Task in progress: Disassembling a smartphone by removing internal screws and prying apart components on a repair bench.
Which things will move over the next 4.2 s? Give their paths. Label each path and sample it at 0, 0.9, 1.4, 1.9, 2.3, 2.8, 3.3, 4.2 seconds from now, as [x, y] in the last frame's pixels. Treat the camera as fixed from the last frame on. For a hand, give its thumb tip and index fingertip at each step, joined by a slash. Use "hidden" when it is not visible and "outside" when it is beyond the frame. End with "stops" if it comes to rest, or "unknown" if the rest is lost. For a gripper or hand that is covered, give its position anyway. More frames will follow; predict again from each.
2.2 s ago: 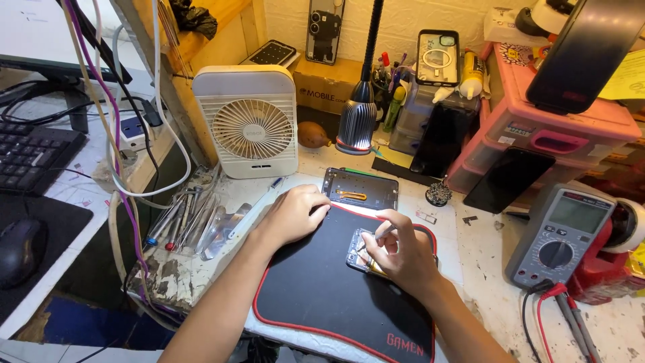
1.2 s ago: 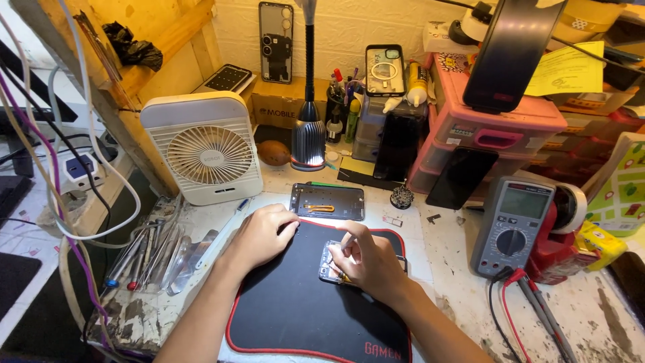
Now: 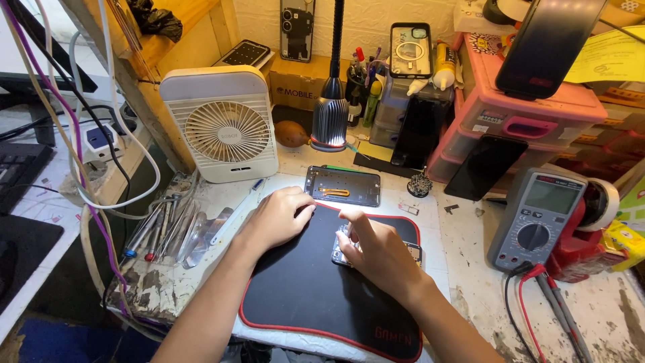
left hand: [311, 207]/[314, 207] [312, 208]/[312, 211] [311, 207]/[311, 212] [312, 208]/[315, 208] [311, 208]/[312, 211] [315, 209]/[317, 210] [334, 188]/[336, 192] [326, 200]/[324, 204]
right hand: [343, 239]/[339, 215] [348, 247]/[338, 225] [346, 241]/[349, 224] [342, 233]/[350, 215] [353, 244]/[346, 227] [344, 240]/[334, 224] [353, 240]/[336, 212] [354, 244]/[344, 215]

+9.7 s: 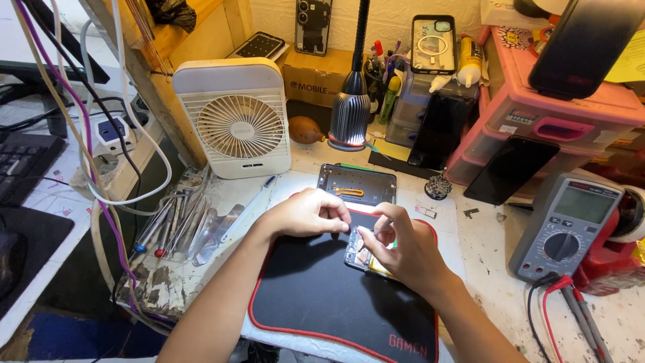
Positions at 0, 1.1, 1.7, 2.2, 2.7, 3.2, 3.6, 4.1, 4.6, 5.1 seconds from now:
thin metal tweezers: [377, 233] [354, 246] hidden hidden hidden hidden hidden hidden hidden hidden
left hand: [345, 233]/[348, 230] [351, 235]/[357, 231] [354, 236]/[356, 234] [356, 264]/[354, 258] [358, 268]/[348, 256] [357, 267]/[348, 247] [356, 269]/[356, 261] [354, 266]/[353, 262] [356, 265]/[356, 262] [349, 243]/[344, 247]
right hand: [365, 233]/[374, 212] [344, 252]/[352, 236] [359, 263]/[341, 237] [351, 245]/[353, 233] [353, 249]/[346, 237] [357, 246]/[350, 233] [358, 247]/[356, 241] [358, 251]/[356, 241] [354, 254]/[354, 242] [350, 253]/[356, 231]

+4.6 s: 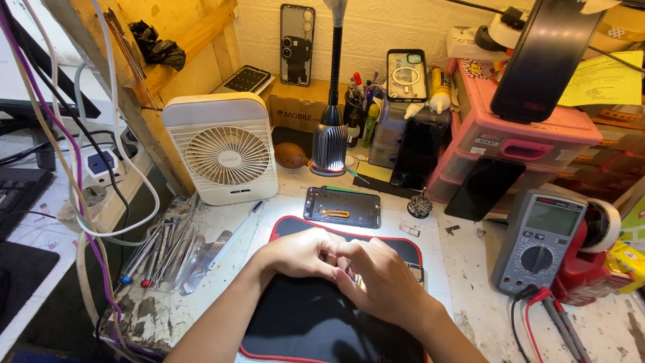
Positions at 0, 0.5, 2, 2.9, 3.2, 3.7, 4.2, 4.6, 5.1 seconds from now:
thin metal tweezers: hidden hidden [372, 241] [351, 241] [343, 242] [344, 241] [342, 248] [347, 242] [348, 239]
left hand: [344, 283]/[345, 280] [337, 262]/[333, 266] [329, 252]/[306, 258] [325, 237]/[306, 248] [326, 238]/[307, 249] [325, 237]/[309, 249] [325, 236]/[311, 248] [322, 233]/[315, 241] [326, 242]/[323, 244]
right hand: [341, 272]/[341, 259] [338, 271]/[343, 249] [362, 250]/[372, 224] [344, 247]/[347, 226] [341, 243]/[338, 222] [344, 250]/[338, 224] [347, 255]/[333, 228] [347, 253]/[338, 223] [344, 253]/[338, 225]

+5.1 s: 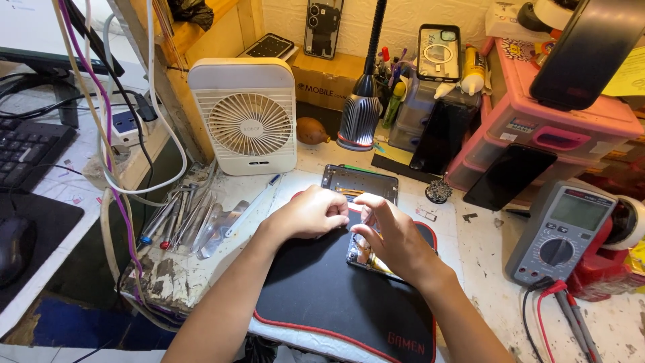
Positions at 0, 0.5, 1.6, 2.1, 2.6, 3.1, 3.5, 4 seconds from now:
thin metal tweezers: [365, 219] [365, 220] [371, 221] [376, 214] [375, 228] [375, 234] [375, 237] [374, 240]
left hand: [341, 221]/[338, 223] [349, 230]/[348, 226] [349, 240]/[351, 233] [349, 240]/[348, 238] [345, 240]/[346, 238] [340, 243]/[341, 241] stops
right hand: [359, 232]/[356, 204] [362, 235]/[356, 204] [359, 230]/[361, 197] [363, 224]/[379, 194] [383, 235]/[376, 222] [380, 235]/[372, 230] [381, 235]/[372, 232] [381, 238]/[378, 242]

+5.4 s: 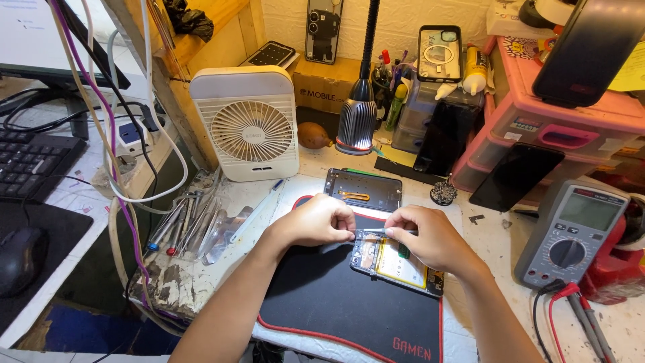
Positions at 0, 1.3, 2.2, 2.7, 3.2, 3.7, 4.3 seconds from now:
thin metal tweezers: [383, 231] [405, 224] [381, 228] [384, 215] [388, 207] [385, 215] [381, 214]
left hand: [351, 237]/[351, 235] [337, 215]/[320, 232] [337, 214]/[321, 228] [354, 237]/[357, 229] [362, 221]/[368, 217] [332, 211]/[326, 220] [330, 215]/[316, 225]
right hand: [391, 231]/[385, 231] [405, 212]/[411, 194] [390, 207]/[386, 200] [402, 196]/[396, 189] [410, 191]/[405, 187] [406, 195]/[404, 190] [393, 200]/[393, 185]

